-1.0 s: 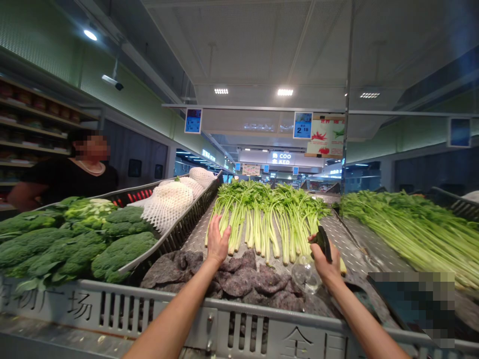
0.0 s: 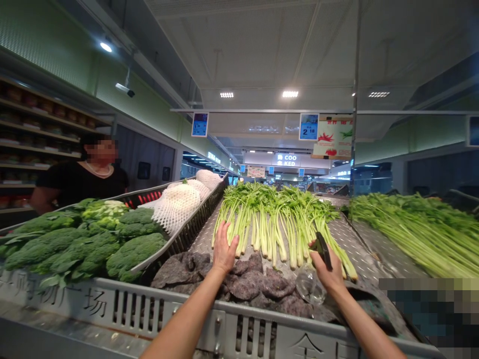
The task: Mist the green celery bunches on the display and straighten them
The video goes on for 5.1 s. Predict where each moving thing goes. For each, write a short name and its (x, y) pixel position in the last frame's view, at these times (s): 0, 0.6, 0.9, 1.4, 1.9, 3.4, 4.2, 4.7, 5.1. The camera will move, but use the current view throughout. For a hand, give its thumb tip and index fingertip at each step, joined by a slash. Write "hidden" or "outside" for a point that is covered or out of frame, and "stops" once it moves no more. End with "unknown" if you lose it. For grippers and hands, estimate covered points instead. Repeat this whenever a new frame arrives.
clear spray bottle with black trigger head: (315, 273) (306, 272) (306, 273) (306, 273) (306, 273) (314, 272) (319, 272) (325, 273) (305, 262)
right hand: (312, 251)/(310, 245) (304, 250)/(302, 245) (304, 251)/(302, 245) (304, 251)/(301, 247) (304, 251)/(302, 246) (313, 250)/(314, 244) (320, 250)/(320, 245) (324, 251)/(324, 244) (304, 240)/(303, 234)

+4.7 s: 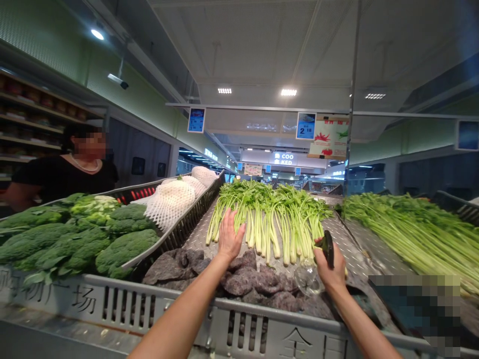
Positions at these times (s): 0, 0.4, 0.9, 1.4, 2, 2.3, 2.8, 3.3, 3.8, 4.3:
clear spray bottle with black trigger head: (316, 268) (297, 258) (272, 257) (244, 263) (269, 232) (279, 244) (311, 238) (339, 247) (344, 255) (327, 241)
left hand: (243, 224)/(236, 211) (224, 223)/(218, 211) (216, 219)/(211, 207) (218, 213)/(213, 203) (218, 201)/(214, 190) (226, 201)/(222, 191) (239, 206)/(235, 195) (246, 206)/(242, 196) (254, 207)/(251, 197) (246, 203)/(243, 193)
right hand: (316, 248)/(316, 240) (297, 236)/(296, 231) (270, 232)/(269, 228) (243, 243)/(242, 234) (270, 213)/(271, 208) (278, 221)/(278, 218) (311, 220)/(310, 215) (339, 226)/(339, 222) (343, 232)/(343, 229) (326, 220)/(325, 216)

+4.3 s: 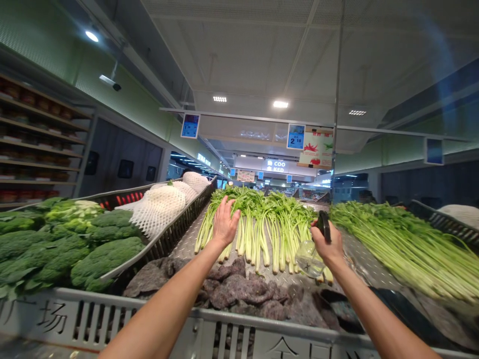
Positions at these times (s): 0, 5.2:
clear spray bottle with black trigger head: (314, 248) (310, 268)
left hand: (237, 210)/(235, 201) (158, 306)/(166, 293)
right hand: (313, 227)/(312, 224) (310, 244)/(310, 239)

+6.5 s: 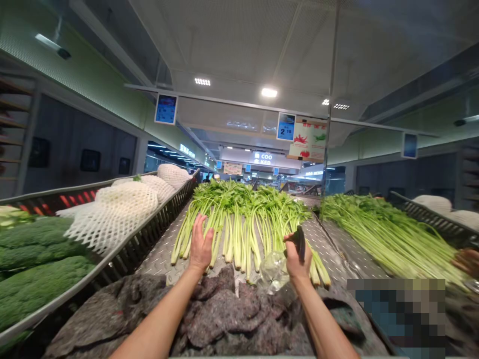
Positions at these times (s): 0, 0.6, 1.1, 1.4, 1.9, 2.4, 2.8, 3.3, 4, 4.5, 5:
clear spray bottle with black trigger head: (283, 260) (253, 245) (240, 257) (221, 277) (261, 255) (265, 257) (288, 262) (295, 261) (285, 268) stops
left hand: (209, 228)/(206, 216) (205, 231)/(201, 216) (198, 230)/(195, 214) (190, 229)/(187, 214) (202, 231)/(199, 215) unknown
right hand: (287, 240)/(287, 235) (257, 226)/(259, 220) (242, 239)/(243, 228) (222, 256)/(219, 246) (262, 236)/(264, 228) (268, 237)/(268, 230) (288, 240)/(287, 235) (298, 240)/(300, 235) (284, 246)/(285, 241) stops

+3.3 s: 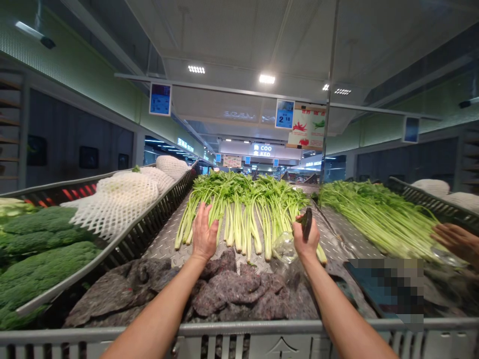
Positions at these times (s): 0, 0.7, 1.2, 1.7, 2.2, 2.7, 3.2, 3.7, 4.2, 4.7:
clear spray bottle with black trigger head: (293, 242) (283, 249) (283, 251) (281, 251) (279, 250) (278, 251) (254, 239) (239, 250) (239, 252) (212, 237)
left hand: (215, 220)/(211, 205) (219, 220)/(215, 205) (218, 219)/(213, 204) (216, 219)/(211, 206) (215, 220)/(212, 207) (214, 220)/(211, 206) (213, 220)/(209, 207) (224, 224)/(222, 214) (246, 255)/(242, 218) (222, 223)/(216, 215)
right hand: (296, 223)/(298, 218) (282, 228)/(283, 224) (283, 227)/(282, 223) (281, 228)/(280, 223) (280, 229)/(279, 224) (278, 230)/(277, 225) (254, 220)/(254, 214) (238, 230)/(240, 223) (230, 236)/(237, 221) (252, 221)/(260, 207)

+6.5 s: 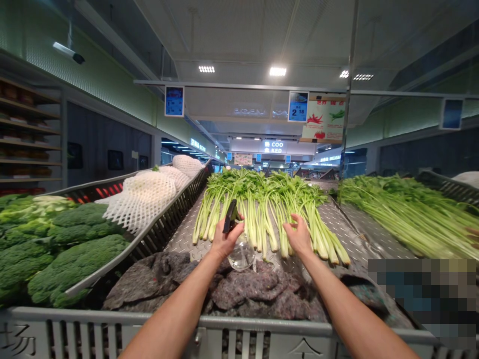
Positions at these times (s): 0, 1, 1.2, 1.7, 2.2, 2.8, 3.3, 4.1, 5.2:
clear spray bottle with black trigger head: (238, 242) (240, 241) (248, 234) (253, 240) (255, 242) (258, 244) (260, 245) stops
left hand: (243, 224)/(243, 219) (246, 223)/(245, 217) (256, 217)/(253, 211) (259, 225)/(257, 216) (260, 225)/(260, 218) (266, 230)/(265, 222) (267, 231)/(266, 224) (267, 234)/(269, 227) (269, 235)/(269, 225)
right hand: (285, 223)/(290, 215) (284, 225)/(286, 219) (286, 225)/(289, 219) (286, 224)/(288, 215) (285, 229)/(286, 219) (285, 228)/(286, 218) (285, 227)/(286, 219) (283, 229)/(284, 221) (283, 230)/(283, 222)

